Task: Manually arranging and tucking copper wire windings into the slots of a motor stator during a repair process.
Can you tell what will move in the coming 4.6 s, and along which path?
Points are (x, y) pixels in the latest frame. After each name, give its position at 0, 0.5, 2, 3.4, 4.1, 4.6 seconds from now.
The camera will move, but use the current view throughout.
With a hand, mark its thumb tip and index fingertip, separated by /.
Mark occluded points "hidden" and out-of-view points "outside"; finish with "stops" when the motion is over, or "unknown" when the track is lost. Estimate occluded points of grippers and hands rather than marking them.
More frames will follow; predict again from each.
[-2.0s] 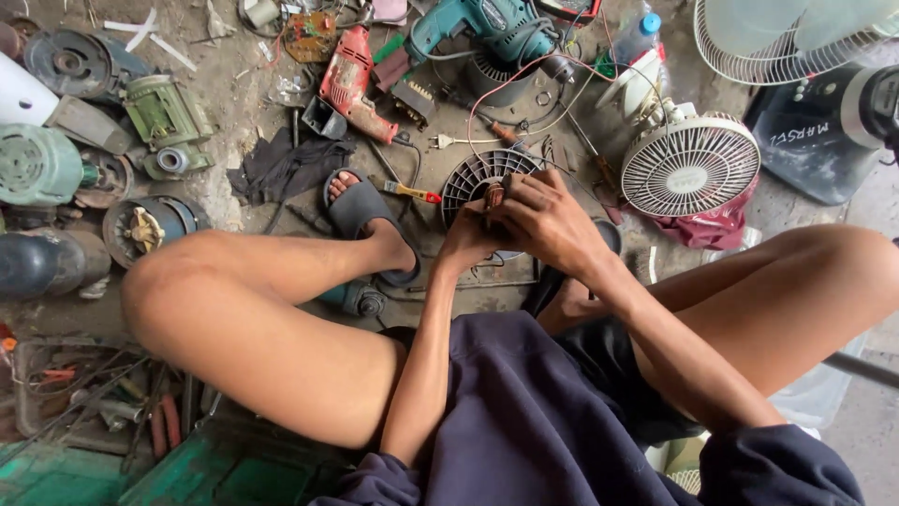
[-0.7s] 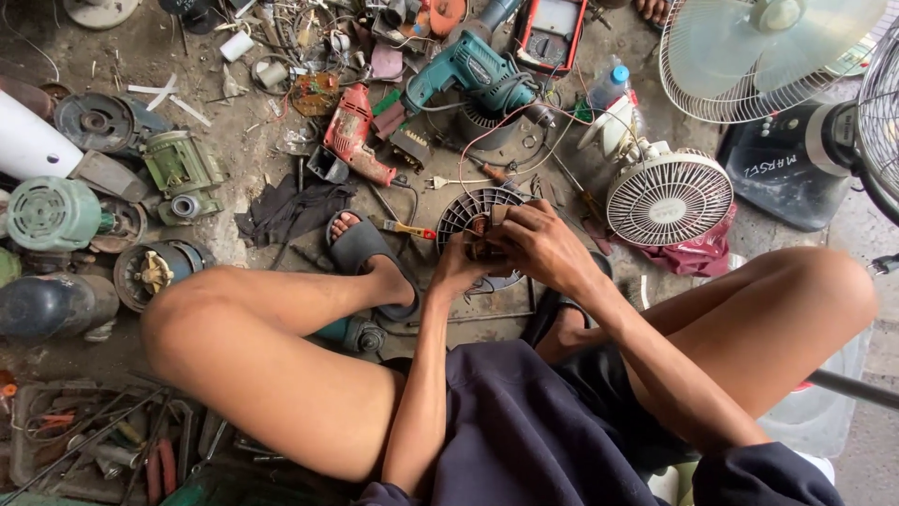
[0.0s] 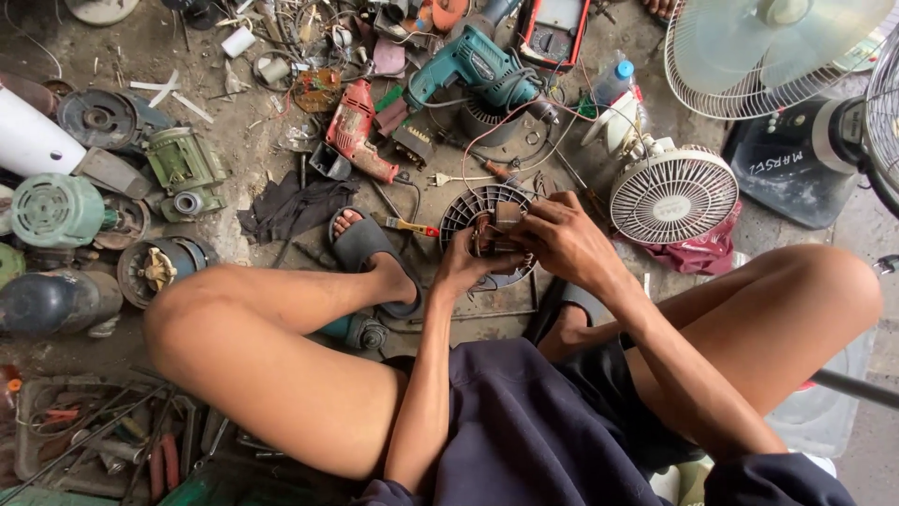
motor stator with copper windings: (503, 231) (501, 236) (496, 238) (507, 248) (507, 244) (586, 286)
small thin brown tucking tool: hidden hidden hidden (554, 179) (566, 166) (626, 144)
left hand: (526, 266)/(514, 246) (523, 269)/(512, 255) (519, 267)/(510, 249) (508, 271)/(508, 249) (529, 265)/(507, 254) (585, 385)/(576, 309)
right hand: (508, 239)/(515, 238) (500, 242)/(507, 241) (497, 236)/(501, 237) (563, 193)/(567, 187) (581, 186)/(586, 178) (633, 172)/(644, 160)

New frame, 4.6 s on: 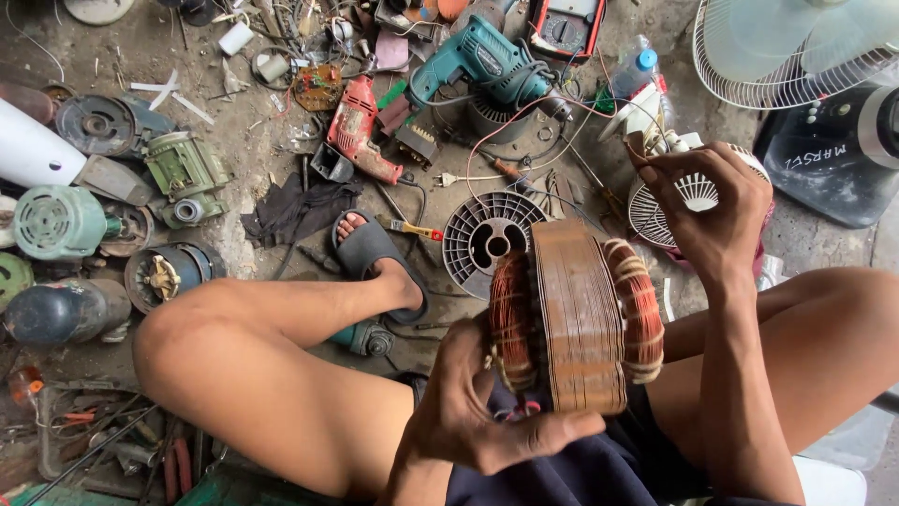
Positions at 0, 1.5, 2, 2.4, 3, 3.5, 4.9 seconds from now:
motor stator with copper windings: (576, 316) (520, 235) (510, 237) (505, 237) (508, 239) (503, 249) (531, 240)
small thin brown tucking tool: (635, 146) (583, 176) hidden hidden hidden hidden hidden
left hand: (571, 427)/(565, 340) (546, 259)/(523, 256) (531, 257)/(516, 252) (523, 255)/(517, 235) (517, 258)/(513, 241) (511, 259)/(511, 246) (510, 213)/(500, 253)
right hand: (642, 175)/(654, 164) (572, 191)/(596, 176) (552, 207)/(555, 189) (520, 235)/(502, 226) (528, 245)/(506, 218) (530, 261)/(501, 230) (536, 255)/(558, 252)

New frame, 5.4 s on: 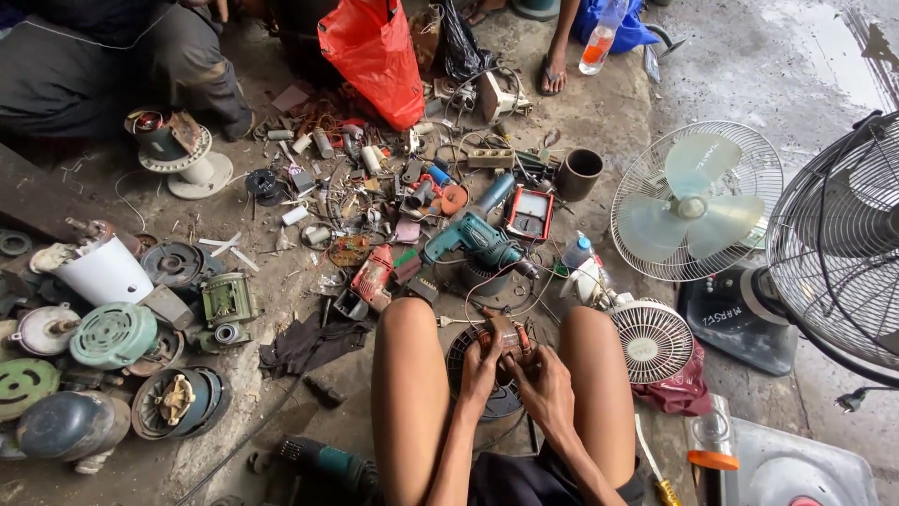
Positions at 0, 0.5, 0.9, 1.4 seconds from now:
right hand: (508, 361)/(527, 372) (512, 363)/(529, 376) (498, 357)/(518, 366) (490, 347)/(510, 357)

